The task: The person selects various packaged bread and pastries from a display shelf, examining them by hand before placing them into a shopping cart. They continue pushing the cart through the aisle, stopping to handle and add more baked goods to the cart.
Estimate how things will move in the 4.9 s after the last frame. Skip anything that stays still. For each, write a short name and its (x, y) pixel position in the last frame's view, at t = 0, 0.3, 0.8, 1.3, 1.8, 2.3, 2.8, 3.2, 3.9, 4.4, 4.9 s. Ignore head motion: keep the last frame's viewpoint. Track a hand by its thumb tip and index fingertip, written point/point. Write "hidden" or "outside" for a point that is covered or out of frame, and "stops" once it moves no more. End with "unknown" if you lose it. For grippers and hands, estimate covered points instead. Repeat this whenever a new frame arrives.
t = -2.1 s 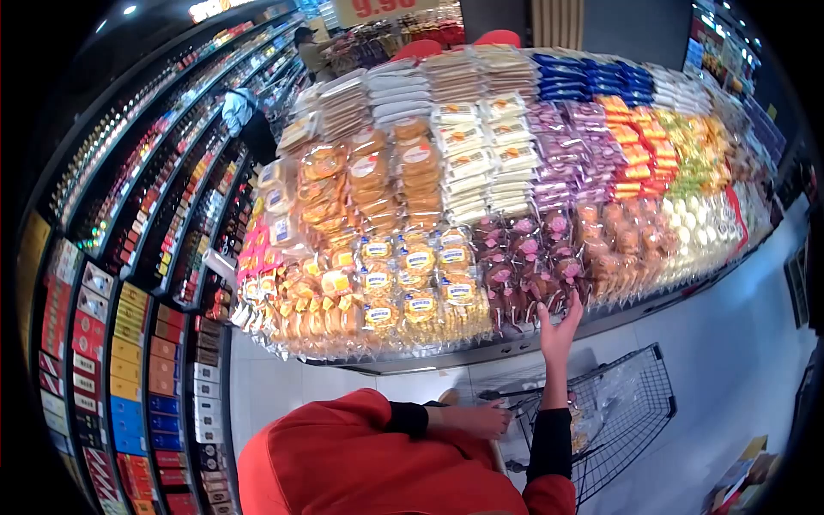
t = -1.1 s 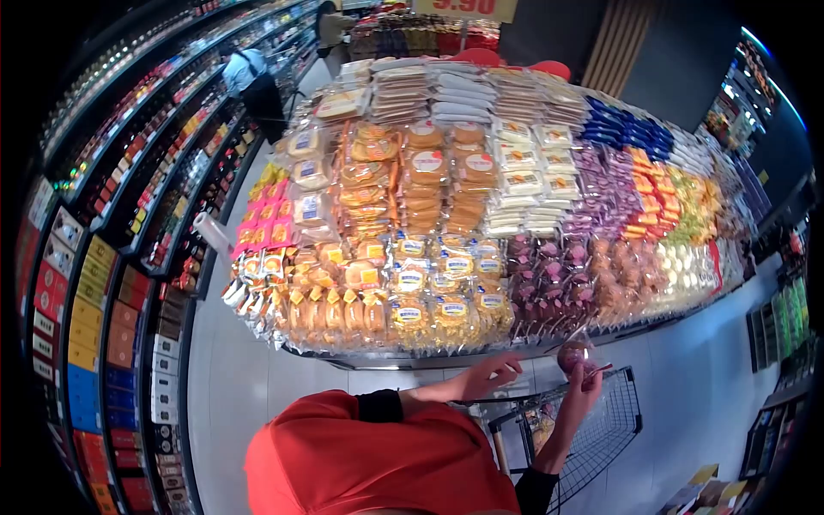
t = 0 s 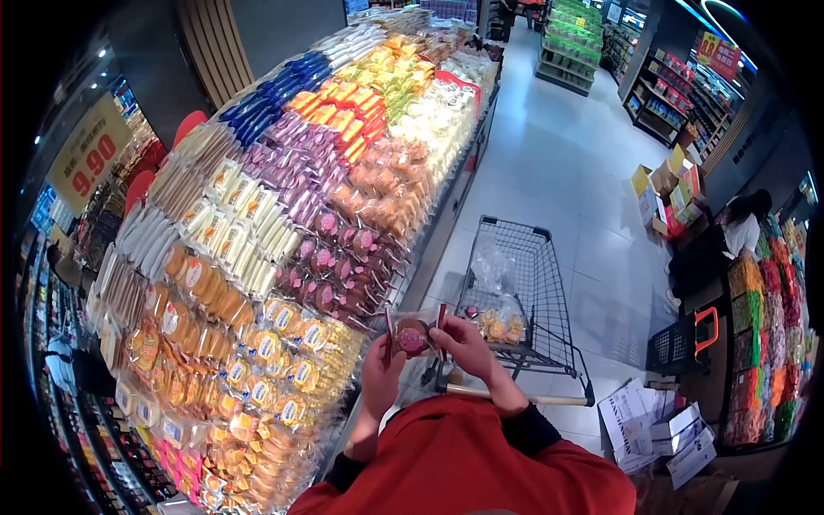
black wire shopping cart: (512, 306) (512, 306) (512, 306) (512, 306) (510, 298) (509, 279) (515, 260) (516, 252) (519, 251) (522, 240) (522, 240)
dark pastry packet with pink label: (412, 336) (414, 341) (432, 330) (481, 322) (511, 316) (496, 288) stops
dark pastry packet with pink label: (364, 241) (364, 241) (364, 241) (364, 241) (364, 241) (364, 241) (364, 241) (356, 232) (388, 226) (449, 250) (439, 247)
left hand: (404, 352)/(399, 335) (404, 354)/(394, 330) (413, 350)/(404, 333) (450, 362)/(448, 348) (470, 390)/(462, 382) (479, 368)/(470, 363) (485, 342)/(474, 343) (486, 325)/(493, 306) (437, 303)/(440, 297) (411, 240)/(428, 238) (415, 246)/(429, 248)
right hand: (433, 333)/(429, 334) (428, 351)/(425, 323) (441, 348)/(442, 317) (480, 325)/(492, 328) (511, 323)/(514, 330) (499, 316)/(499, 322) (446, 234)/(443, 231) (366, 242)/(347, 225) (395, 233)/(397, 204) (455, 246)/(465, 212) (455, 243)/(453, 226)

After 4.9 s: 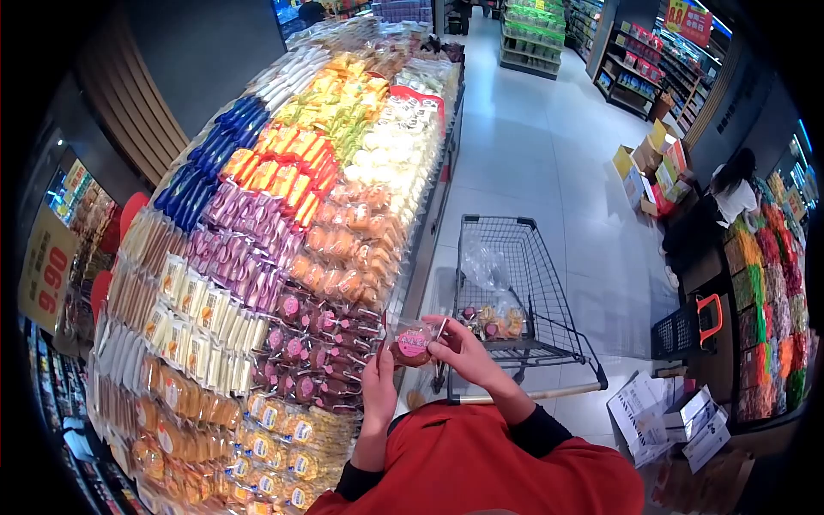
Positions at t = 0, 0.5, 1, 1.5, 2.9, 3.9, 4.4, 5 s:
black wire shopping cart: (510, 301) (510, 301) (510, 301) (510, 301) (507, 283) (503, 274) stops
dark pastry packet with pink label: (412, 344) (425, 342) (424, 356) (432, 344) (505, 308) (504, 279) stops
golden bread in clear wrapper: (348, 285) (348, 285) (348, 285) (348, 285) (348, 285) (348, 285) (350, 283) (375, 284)
left hand: (384, 350)/(401, 343) (405, 365)/(421, 356) (406, 370)/(394, 342) (415, 365)/(400, 342) (477, 379)/(465, 362) (469, 379)/(471, 377) (469, 373)/(481, 359) (457, 362)/(461, 351)
right hand: (429, 347)/(424, 318) (445, 326)/(431, 325) (450, 363)/(437, 334) (453, 356)/(449, 319) (511, 306)/(504, 308) (390, 295)/(388, 266) (352, 298)/(355, 256) (377, 301)/(389, 267)

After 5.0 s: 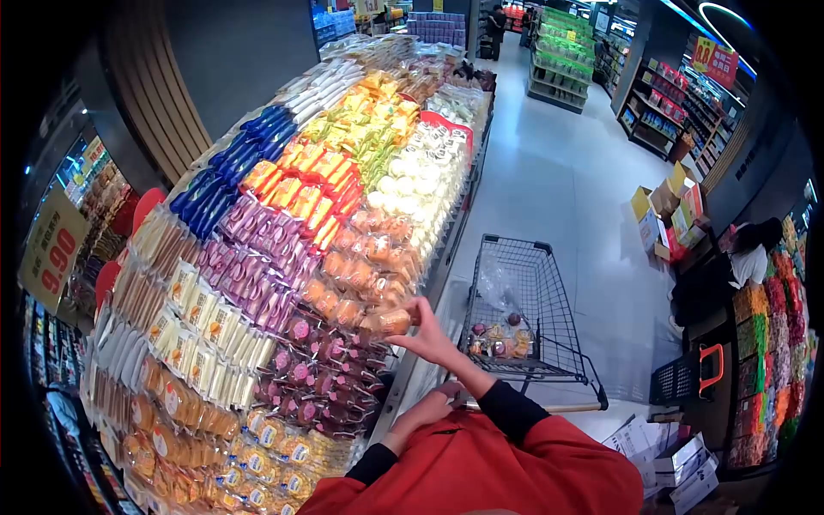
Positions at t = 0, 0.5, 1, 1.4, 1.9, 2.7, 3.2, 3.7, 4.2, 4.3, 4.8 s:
black wire shopping cart: (518, 315) (524, 316) (524, 316) (524, 316) (524, 316) (524, 316) (524, 316) (524, 316) (533, 308) (532, 306) (519, 295)
golden bread in clear wrapper: (390, 321) (452, 339) (449, 358) (455, 355) (454, 355) (457, 349) (462, 340) (501, 338) (542, 330) (537, 331) (520, 334)
left hand: (461, 402)/(466, 392) (440, 352)/(442, 343) (439, 370)/(433, 364) (445, 378)/(433, 355) (448, 376)/(436, 338) (436, 365)/(429, 354) (440, 361)/(433, 346) (471, 368)/(468, 351) (498, 393)/(497, 382) stops
right hand: (391, 340)/(406, 307) (458, 344)/(468, 325) (472, 348)/(466, 349) (470, 366)/(466, 343) (470, 372)/(467, 354) (466, 358)/(464, 328) (470, 356)/(469, 330) (504, 355)/(506, 334) (536, 339)/(542, 343) (532, 339)/(535, 346) (518, 344)/(516, 346)

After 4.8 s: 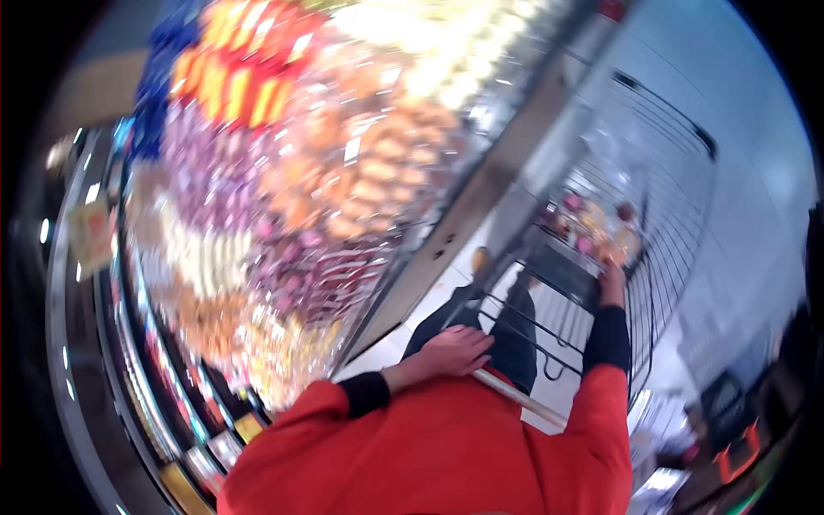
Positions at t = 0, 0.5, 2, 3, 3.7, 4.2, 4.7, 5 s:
black wire shopping cart: (612, 232) (593, 260) (593, 260) (593, 260) (593, 260) (593, 260) (598, 258) (622, 229)
golden bread in clear wrapper: hidden hidden (326, 347) (279, 399) (305, 384) (354, 355) (622, 283) (623, 238)
left hand: (485, 360)/(490, 339) (406, 306)/(406, 295) (313, 357)/(286, 323) (305, 346)/(320, 341) (318, 372)/(298, 363) (357, 350)/(359, 329) (457, 324)/(463, 291) (475, 312)/(484, 283)
right hand: (608, 256)/(606, 256) (591, 270)/(593, 272) (345, 358)/(350, 325) (281, 420)/(285, 389) (322, 418)/(296, 409) (345, 386)/(346, 359) (627, 296)/(643, 291) (632, 233)/(636, 244)

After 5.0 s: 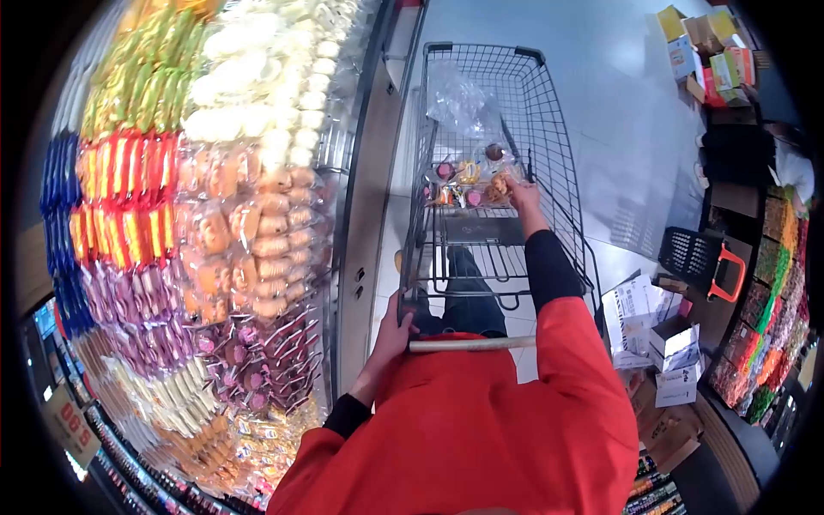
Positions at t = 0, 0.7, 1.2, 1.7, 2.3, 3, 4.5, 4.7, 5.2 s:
black wire shopping cart: (487, 180) (489, 124) (499, 100) (483, 100) (491, 87) (501, 76) (501, 76) (501, 76) (532, 76)
golden bread in clear wrapper: (500, 187) (505, 155) hidden hidden hidden hidden hidden hidden hidden
golden bread in clear wrapper: (245, 167) (245, 167) (245, 167) (233, 168) (196, 172) (311, 185) (367, 137) (455, 129) (533, 118)
left hand: (410, 316)/(403, 289) (420, 266)/(412, 239) (427, 218)/(421, 191) (437, 231)/(440, 210) (423, 229)/(424, 208) (311, 280)/(225, 188) (346, 177)/(333, 139) (424, 191)/(416, 155) (471, 231)/(463, 216)
right hand: (505, 178)/(514, 184) (494, 160)/(495, 167) (346, 131)/(341, 123) (234, 167)/(243, 146) (207, 158)/(213, 150) (348, 255)/(411, 203) (373, 164)/(395, 110) (467, 139)/(482, 123) (535, 116)/(535, 131)

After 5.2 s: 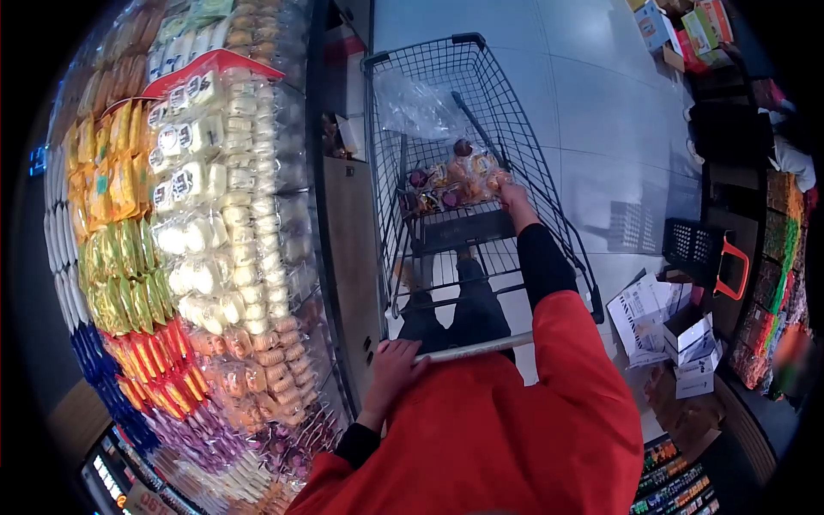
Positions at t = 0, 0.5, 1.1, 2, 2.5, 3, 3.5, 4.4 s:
black wire shopping cart: (463, 180) (455, 163) (448, 180) (448, 180) (448, 180) (444, 204) (399, 343) (399, 343)
golden bread in clear wrapper: hidden hidden hidden (229, 437) (307, 445) outside (301, 505) (332, 428)
left hand: (426, 358)/(418, 344) (418, 346)/(415, 338) (313, 378)/(303, 372) (247, 422)/(218, 429) (328, 442)/(292, 453) (390, 398)/(395, 383) (325, 446)/(318, 418) (335, 413)/(313, 407)
right hand: (494, 179)/(497, 193) (491, 180)/(489, 189) (438, 230)/(444, 231) (357, 336)/(353, 318) (321, 459)/(294, 432) outside outside/(285, 489) (348, 460)/(317, 444)

